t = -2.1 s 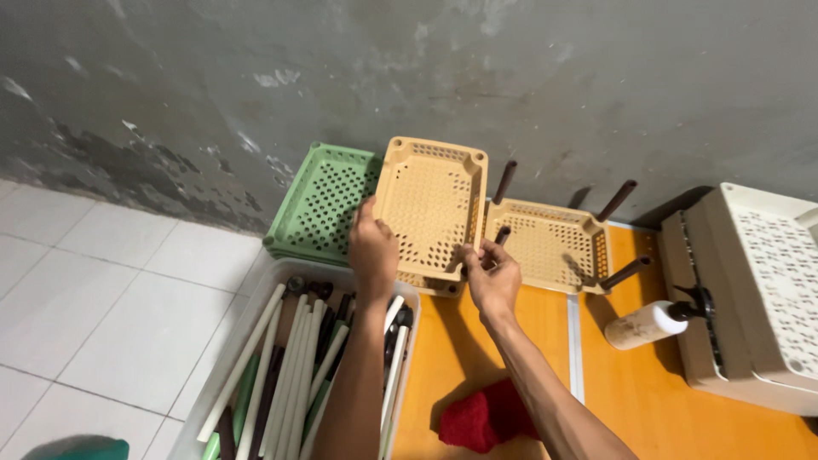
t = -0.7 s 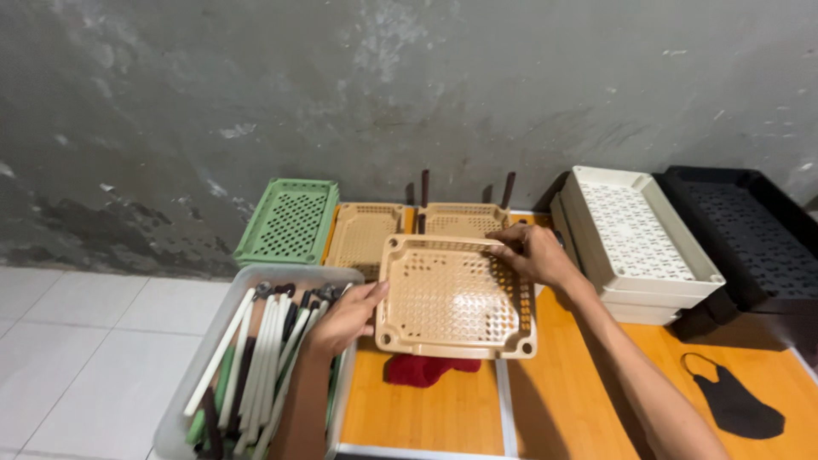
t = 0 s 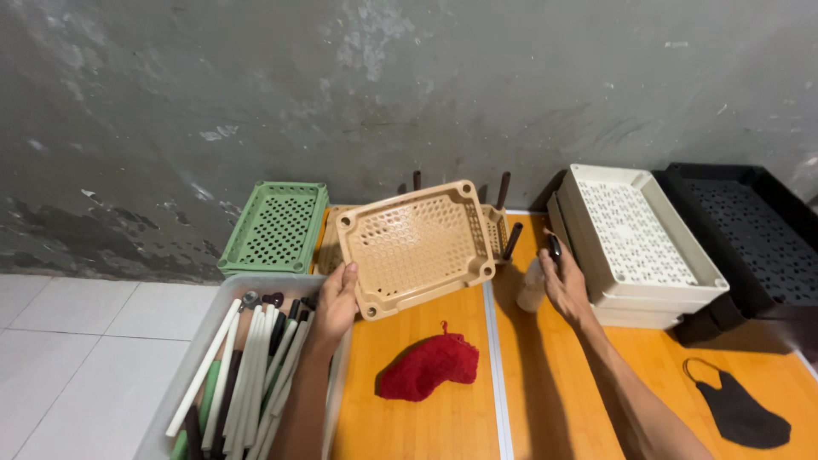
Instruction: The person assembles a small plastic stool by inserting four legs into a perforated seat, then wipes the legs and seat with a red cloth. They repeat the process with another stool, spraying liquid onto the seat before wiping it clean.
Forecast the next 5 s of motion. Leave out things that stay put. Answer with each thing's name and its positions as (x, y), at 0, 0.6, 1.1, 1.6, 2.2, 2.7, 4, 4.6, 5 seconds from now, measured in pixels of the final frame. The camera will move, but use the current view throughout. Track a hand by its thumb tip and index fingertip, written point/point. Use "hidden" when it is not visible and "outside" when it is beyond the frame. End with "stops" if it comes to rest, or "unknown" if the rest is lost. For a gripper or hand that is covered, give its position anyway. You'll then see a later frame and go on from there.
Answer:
tan perforated plastic tray: (415, 248) (437, 225) (430, 203) (420, 206) (418, 216) (421, 212) (430, 246) (465, 240) (466, 246)
white spray bottle with black nozzle: (537, 277) (476, 329) (517, 332) (588, 293) (531, 283) (530, 284) (511, 319) stops
red cloth: (429, 365) (429, 365) (429, 365) (429, 365) (429, 365) (429, 365) (511, 192) (464, 188) (408, 229)
left hand: (354, 265)/(369, 260) (372, 240)/(385, 230) (364, 226)/(374, 215) (353, 231)/(366, 218) (351, 241)/(363, 230) (355, 238)/(367, 230) (347, 260)/(348, 231) (378, 245)/(382, 215) (362, 249)/(387, 221)
right hand: (545, 253)/(551, 236) (446, 287)/(443, 280) (493, 295)/(487, 285) (610, 238)/(601, 239) (538, 259)/(552, 242) (537, 277)/(559, 257) (511, 195)/(524, 161) (461, 210)/(451, 164) (400, 252)/(374, 217)

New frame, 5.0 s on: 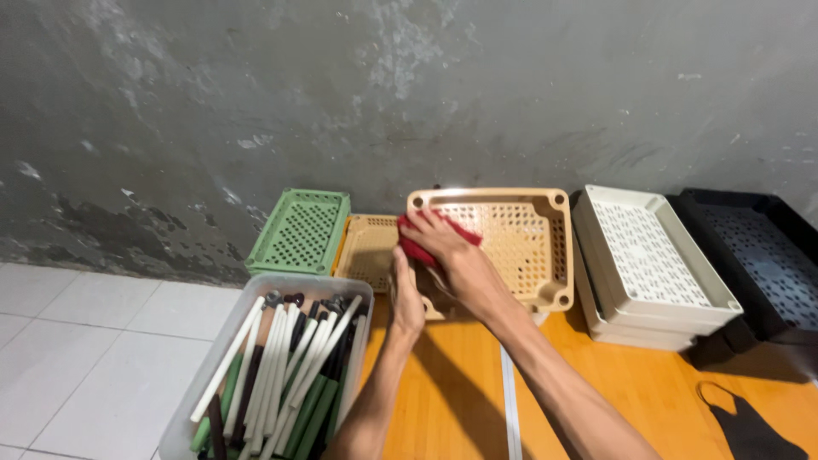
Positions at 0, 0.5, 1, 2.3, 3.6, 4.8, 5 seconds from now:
tan perforated plastic tray: (491, 253) (478, 253) (477, 237) (480, 259) (499, 243) (494, 253) (495, 250)
red cloth: (432, 238) (413, 285) (412, 279) (459, 259) (448, 247) (446, 299) (443, 301)
left hand: (394, 250)/(416, 226) (363, 267)/(409, 252) (368, 245)/(406, 229) (411, 266)/(417, 248) (409, 242)/(429, 228) (401, 246)/(411, 223) (401, 248)/(411, 223)
right hand: (430, 254)/(409, 220) (426, 304)/(400, 274) (435, 308)/(404, 280) (480, 226)/(463, 224) (449, 248)/(438, 219) (454, 314)/(441, 293) (451, 304)/(435, 275)

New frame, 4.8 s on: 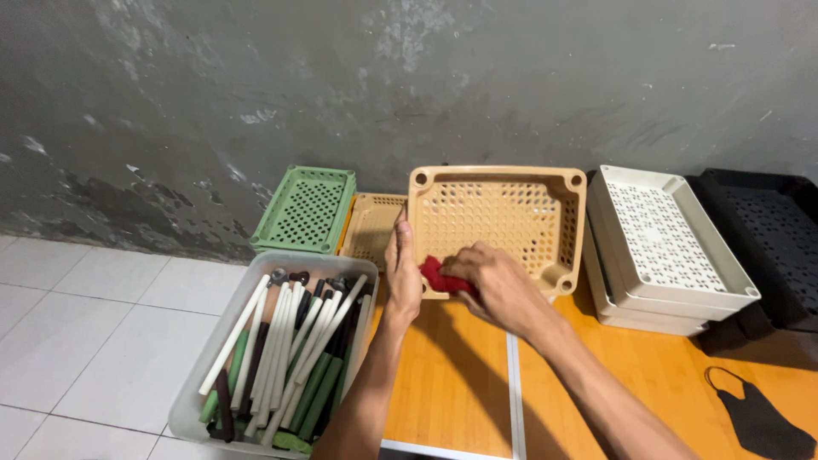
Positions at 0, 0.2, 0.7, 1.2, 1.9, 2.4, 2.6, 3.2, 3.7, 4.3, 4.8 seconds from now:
tan perforated plastic tray: (496, 231) (497, 228) (507, 233) (498, 224) (491, 230) (506, 231) (483, 239) (470, 232) (472, 226) (483, 234) (472, 240)
red cloth: (445, 277) (442, 279) (443, 278) (458, 276) (454, 274) (477, 223) (508, 201) (516, 208) (453, 273) (451, 285) (464, 303)
left hand: (399, 223)/(410, 199) (399, 226)/(410, 200) (400, 226)/(414, 201) (398, 224)/(412, 200) (403, 218)/(413, 197) (418, 235)/(431, 217) (406, 245)/(410, 217) (394, 239)/(396, 212) (387, 227)/(405, 214) (404, 223)/(414, 209) (422, 187)/(421, 178)
right hand: (453, 293)/(441, 272) (450, 283)/(434, 253) (446, 293)/(437, 270) (457, 285)/(443, 275) (493, 294)/(454, 275) (452, 266)/(436, 229) (503, 235)/(492, 203) (508, 227)/(508, 209) (477, 301)/(445, 275) (454, 289)/(443, 278) (463, 318)/(466, 294)

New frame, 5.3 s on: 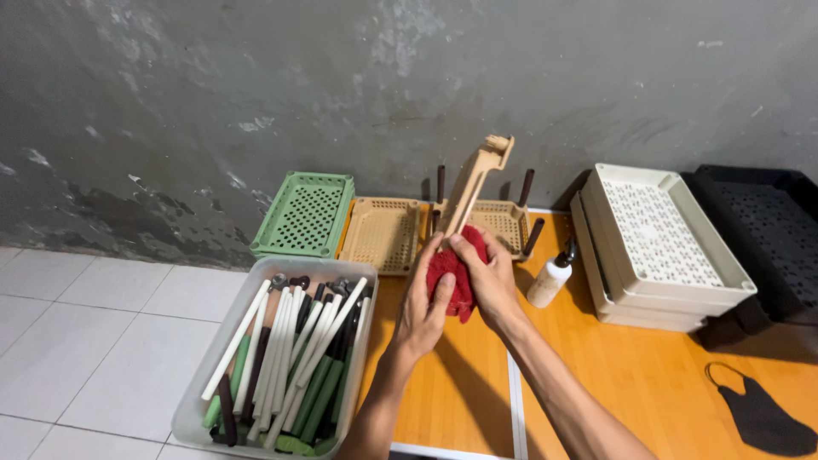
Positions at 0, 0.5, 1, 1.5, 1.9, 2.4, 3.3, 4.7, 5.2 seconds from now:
tan perforated plastic tray: (470, 211) (496, 236) (485, 241) (478, 266) (488, 281) (493, 252) (483, 240) (478, 277) (494, 283)
red cloth: (456, 271) (442, 264) (425, 255) (402, 247) (434, 248) (418, 257) (422, 281) (508, 234) (445, 225)
left hand: (445, 273)/(435, 235) (403, 247)/(432, 227) (389, 246)/(423, 228) (377, 251)/(413, 233) (377, 252)/(425, 232) (374, 231)/(423, 222) (372, 220)/(419, 226) (386, 251)/(418, 253) (399, 251)/(430, 242)
right hand: (458, 237)/(452, 228) (442, 253)/(441, 231) (430, 265)/(427, 228) (411, 264)/(407, 225) (455, 256)/(440, 218) (434, 283)/(411, 248) (431, 290)/(416, 251) (489, 256)/(519, 216) (459, 276)/(446, 232)

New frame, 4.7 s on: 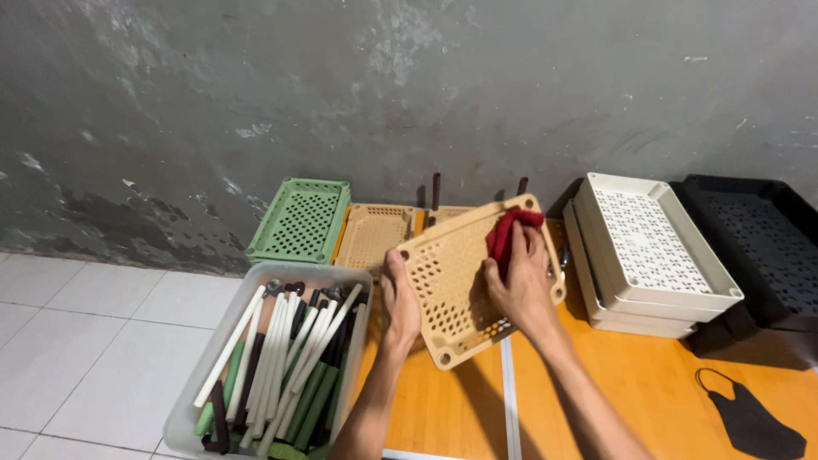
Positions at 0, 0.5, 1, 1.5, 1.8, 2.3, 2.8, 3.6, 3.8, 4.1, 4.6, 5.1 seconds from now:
tan perforated plastic tray: (479, 280) (495, 286) (484, 275) (480, 278) (468, 268) (483, 262) (488, 260) (477, 263) (482, 261) (471, 261) (475, 254) (489, 261)
red cloth: (509, 238) (448, 229) (510, 225) (512, 223) (520, 259) (515, 227) (435, 287) (438, 314) (437, 318) (442, 314) (445, 313) (487, 340)
left hand: (390, 254)/(421, 256) (402, 254)/(432, 246) (389, 250)/(421, 269) (389, 244)/(420, 257) (386, 241)/(410, 242) (383, 244)/(422, 243) (388, 234)/(424, 235) (380, 240)/(395, 230) (381, 237)/(402, 232) (371, 234)/(407, 229) (370, 240)/(410, 239) (380, 248)/(423, 244)
right hand: (490, 260)/(520, 220) (461, 278)/(449, 235) (523, 259)/(517, 216) (515, 259)/(509, 217) (513, 278)/(525, 266) (490, 254)/(529, 211) (449, 321)/(437, 291) (465, 322)/(449, 316) (443, 341)/(434, 307) (459, 328)/(454, 311) (455, 326)/(450, 308) (470, 321)/(461, 320)

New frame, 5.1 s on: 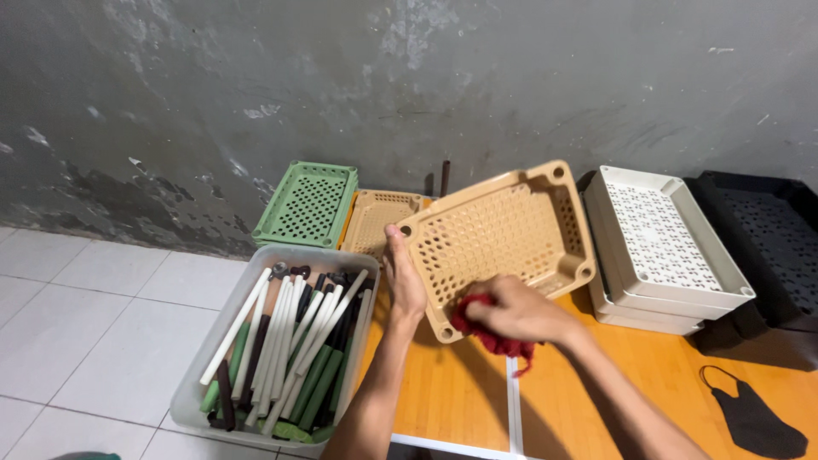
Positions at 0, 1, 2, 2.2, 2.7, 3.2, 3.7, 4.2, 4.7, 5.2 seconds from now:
tan perforated plastic tray: (496, 249) (498, 264) (475, 258) (488, 263) (474, 269) (468, 279) (462, 267) (431, 279) (430, 276) (441, 262)
red cloth: (492, 328) (427, 265) (444, 311) (445, 319) (439, 261) (511, 244) (498, 271) (499, 268) (502, 282) (505, 300)
left hand: (387, 233)/(429, 231) (377, 234)/(430, 242) (387, 211)/(415, 205) (392, 221)/(421, 212) (380, 233)/(405, 226) (380, 240)/(407, 233) (388, 212)/(383, 211) (502, 270)/(492, 245) (501, 276)/(496, 258) (503, 302)/(499, 299)
right hand: (475, 309)/(466, 308) (445, 296)/(427, 263) (465, 340)/(430, 331) (471, 333)/(436, 332) (456, 300)/(421, 261) (498, 264)/(520, 242) (548, 260)/(521, 269) (527, 271)/(494, 279) (528, 263)/(504, 266) (537, 255)/(515, 272)

